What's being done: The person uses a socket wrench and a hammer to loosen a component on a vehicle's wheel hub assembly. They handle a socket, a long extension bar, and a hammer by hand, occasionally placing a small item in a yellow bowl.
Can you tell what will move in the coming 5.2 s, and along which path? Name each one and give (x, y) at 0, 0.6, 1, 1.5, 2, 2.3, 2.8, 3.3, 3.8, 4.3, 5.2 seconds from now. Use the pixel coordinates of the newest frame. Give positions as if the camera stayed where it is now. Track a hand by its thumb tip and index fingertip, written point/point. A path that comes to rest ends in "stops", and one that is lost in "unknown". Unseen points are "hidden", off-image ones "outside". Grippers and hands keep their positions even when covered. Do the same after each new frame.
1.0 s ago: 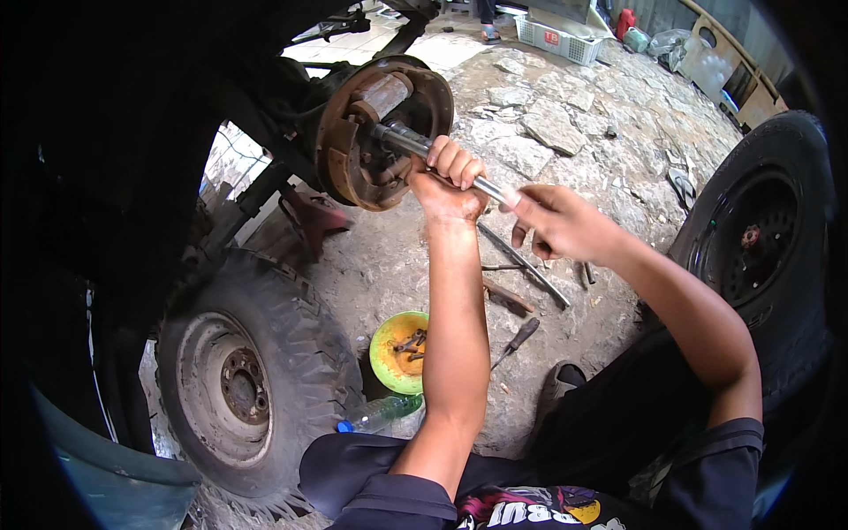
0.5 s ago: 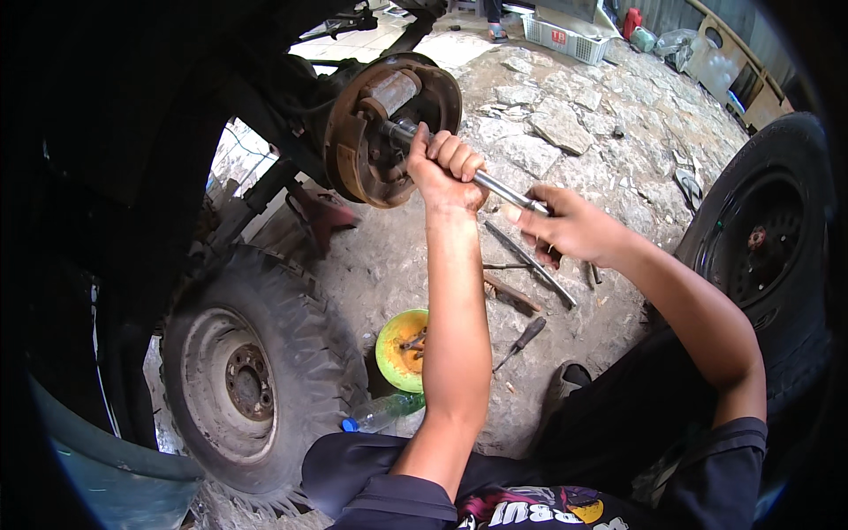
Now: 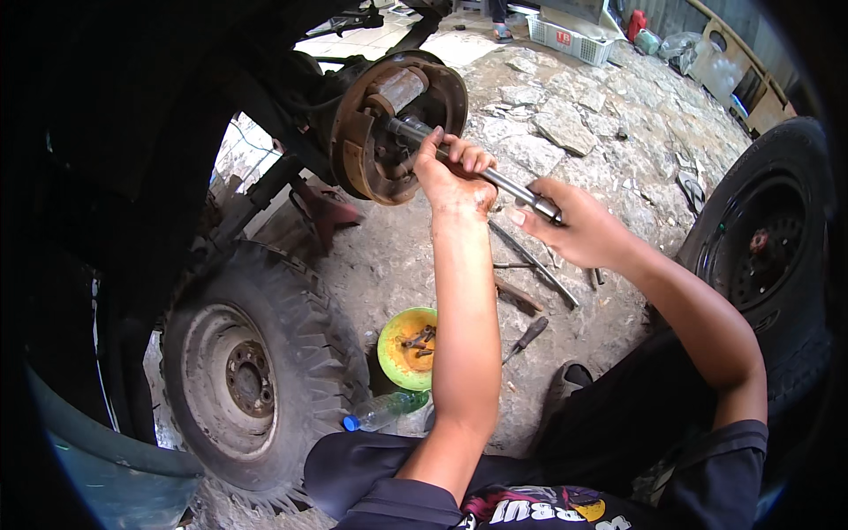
left hand: (435, 130)/(448, 142) (437, 157)/(454, 148) (443, 149)/(463, 145) (454, 161)/(465, 152) (453, 159)/(463, 158) (454, 155)/(458, 157) (456, 160)/(460, 158) (455, 164)/(456, 166) (459, 164)/(459, 165) (456, 165)/(457, 161) (445, 163)/(449, 166)
right hand: (523, 213)/(532, 202) (524, 199)/(539, 202) (528, 216)/(552, 208) (528, 208)/(541, 222) (522, 217)/(539, 231) (519, 217)/(537, 223) (518, 214)/(533, 229) (513, 213)/(525, 226) (503, 219)/(513, 234) (503, 213)/(513, 226) (495, 197)/(509, 222)

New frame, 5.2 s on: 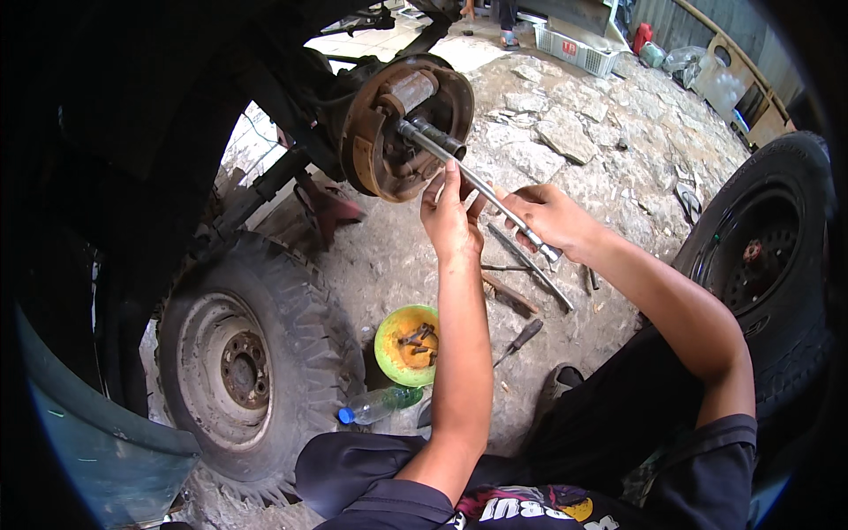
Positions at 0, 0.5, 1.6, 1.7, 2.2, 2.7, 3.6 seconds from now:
long steel extension bar with socket: (476, 183) (476, 186) (463, 181) (472, 193) (467, 222) (463, 258) (457, 282)
small dark bolt: hidden hidden hidden hidden (405, 182) (407, 245) (410, 338)
left hand: (452, 164)/(455, 167) (453, 164)/(460, 164) (436, 180)/(457, 179) (421, 186)/(430, 179) (392, 203)/(382, 187) (405, 254)/(404, 242) (435, 309)/(436, 305)
right hand: (498, 199)/(510, 224) (492, 206)/(501, 227) (480, 228)/(501, 243) (487, 238)/(506, 254) (487, 267)/(503, 276) (488, 278)/(496, 278) (506, 268)/(503, 267)

